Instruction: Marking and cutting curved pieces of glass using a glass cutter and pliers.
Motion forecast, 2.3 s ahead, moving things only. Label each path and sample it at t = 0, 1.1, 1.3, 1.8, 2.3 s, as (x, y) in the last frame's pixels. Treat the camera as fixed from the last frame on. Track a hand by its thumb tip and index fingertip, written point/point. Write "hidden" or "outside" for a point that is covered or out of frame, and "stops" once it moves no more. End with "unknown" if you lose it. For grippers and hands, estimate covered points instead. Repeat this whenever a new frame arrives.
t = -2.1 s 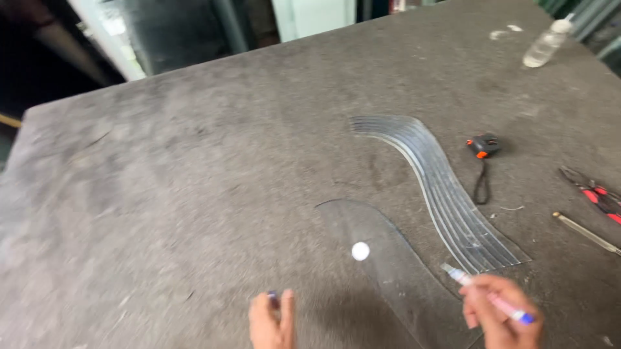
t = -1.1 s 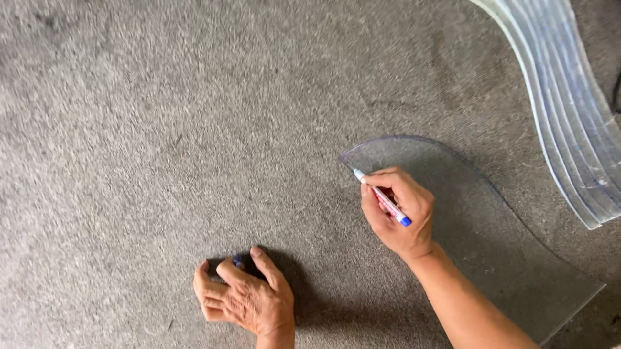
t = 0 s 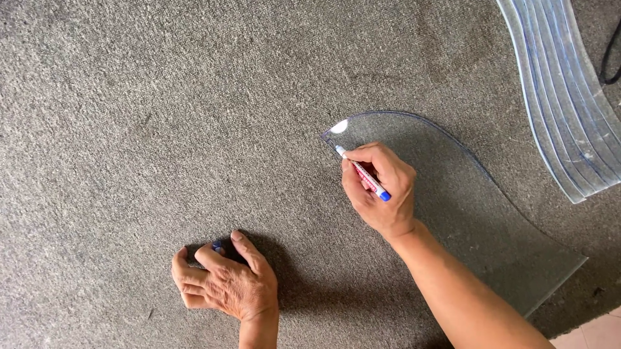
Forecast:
white marker with blue end: (364, 174) (388, 159) (397, 160) (419, 164) (442, 170)
left hand: (235, 233)/(216, 252) (234, 233)/(213, 253) (234, 235)/(212, 256) (236, 234)/(212, 256) (231, 237)/(209, 265)
right hand: (344, 161)/(350, 157) (374, 142)/(378, 141) (382, 143)/(387, 142) (405, 146)/(410, 144) (430, 153)/(438, 150)

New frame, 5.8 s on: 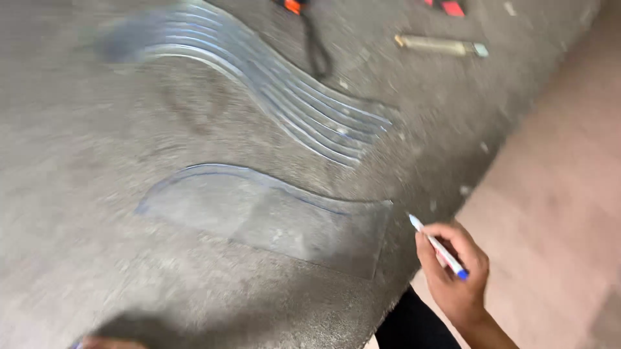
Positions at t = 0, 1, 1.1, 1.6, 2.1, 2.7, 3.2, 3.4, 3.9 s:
white marker with blue end: (440, 248) (412, 137) (412, 142) (412, 106) (378, 82) stops
blue translucent marker cap: hidden (366, 189) (373, 184) (388, 135) (403, 88) stops
clear glass panel with one curved edge: (277, 218) (277, 218) (277, 218) (277, 218) (262, 233) (249, 245) (273, 208) stops
pen-style glass cutter with brass end: (440, 46) (440, 46) (440, 46) (440, 46) (400, 63) (449, 28) outside outside outside
left hand: (129, 328)/(129, 328) (400, 200)/(400, 197) (411, 193)/(409, 189) (444, 151)/(431, 160) (286, 244)/(276, 288) (269, 266)/(261, 287) (330, 174)/(306, 181) (394, 71)/(381, 55) outside
right hand: (424, 239)/(430, 232) (431, 141)/(425, 151) (431, 147)/(427, 155) (415, 116)/(417, 134) (398, 72)/(402, 47) (447, 52)/(449, 56) unknown

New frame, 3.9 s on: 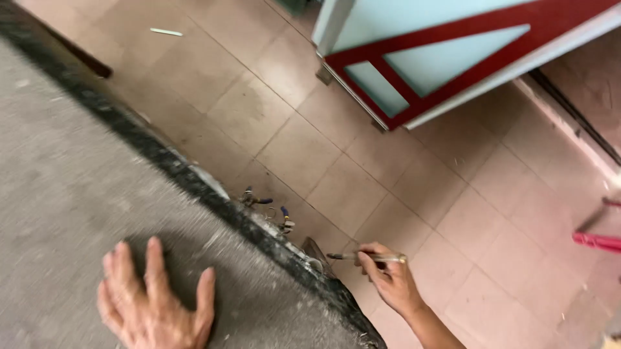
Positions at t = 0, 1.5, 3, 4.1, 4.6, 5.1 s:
left hand: (209, 273)/(152, 240) outside outside outside outside outside

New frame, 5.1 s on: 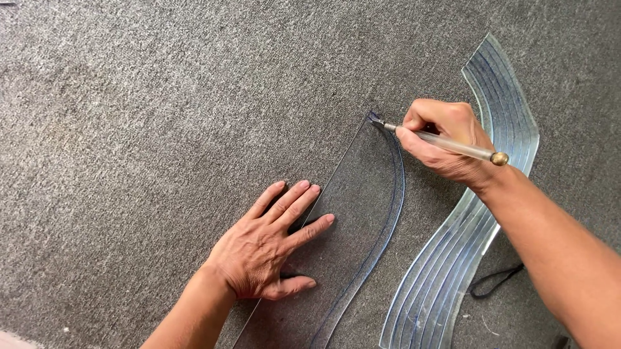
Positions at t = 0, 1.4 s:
pen-style glass cutter with brass end: (440, 141) (461, 191)
left hand: (317, 286)/(333, 214) (333, 274)/(343, 200)
right hand: (399, 132)/(415, 135) (426, 166)/(437, 177)

